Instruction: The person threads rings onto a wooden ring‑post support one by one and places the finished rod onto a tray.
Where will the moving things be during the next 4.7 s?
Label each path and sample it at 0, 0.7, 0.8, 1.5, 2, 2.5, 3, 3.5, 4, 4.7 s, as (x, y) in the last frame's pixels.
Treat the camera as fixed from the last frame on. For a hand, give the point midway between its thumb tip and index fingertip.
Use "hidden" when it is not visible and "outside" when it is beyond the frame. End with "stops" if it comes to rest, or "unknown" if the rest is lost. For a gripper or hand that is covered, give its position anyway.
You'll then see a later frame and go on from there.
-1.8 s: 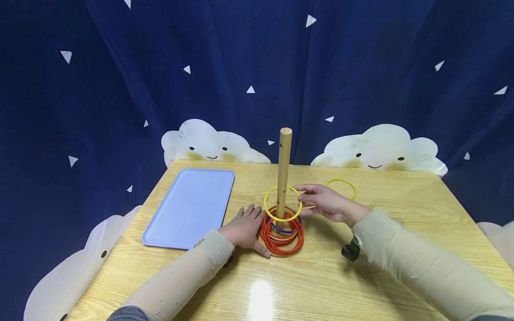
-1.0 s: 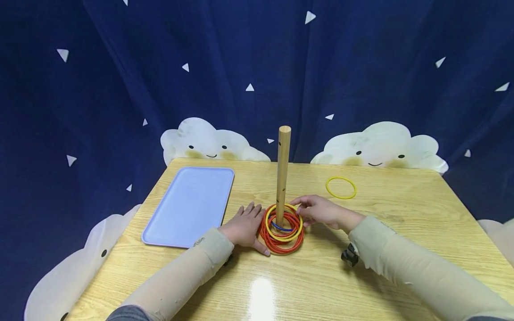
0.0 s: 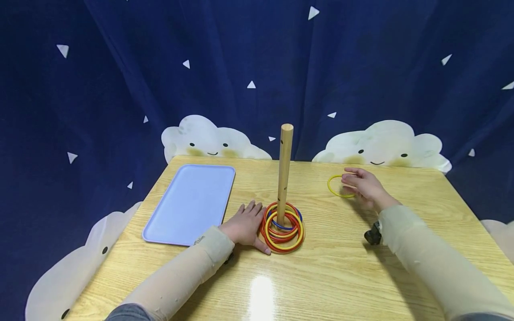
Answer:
yellow plastic ring: (343, 186) (343, 186) (343, 186) (344, 176) (345, 168) (323, 133) (308, 111) (284, 158) (280, 190) (283, 215)
right hand: (346, 172) (364, 174) (363, 176) unknown

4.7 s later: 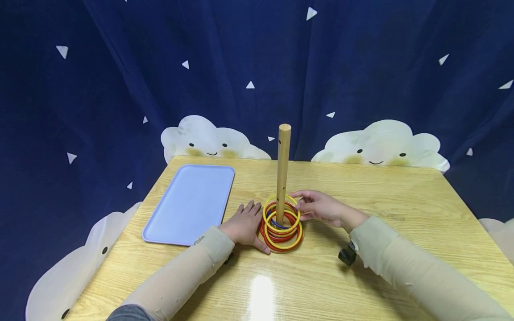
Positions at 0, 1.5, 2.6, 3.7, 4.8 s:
yellow plastic ring: (282, 214) (282, 222) (282, 222) (281, 223) (298, 206)
wooden ring post with stacked rings: (281, 194) (281, 194) (281, 194) (281, 194) (301, 173)
light blue tray: (192, 202) (192, 202) (192, 202) (195, 203) (256, 212)
left hand: (271, 228) (269, 228) (170, 173) (165, 204) (223, 213)
right hand: (295, 202) (290, 192) (282, 191) (281, 190) (303, 166)

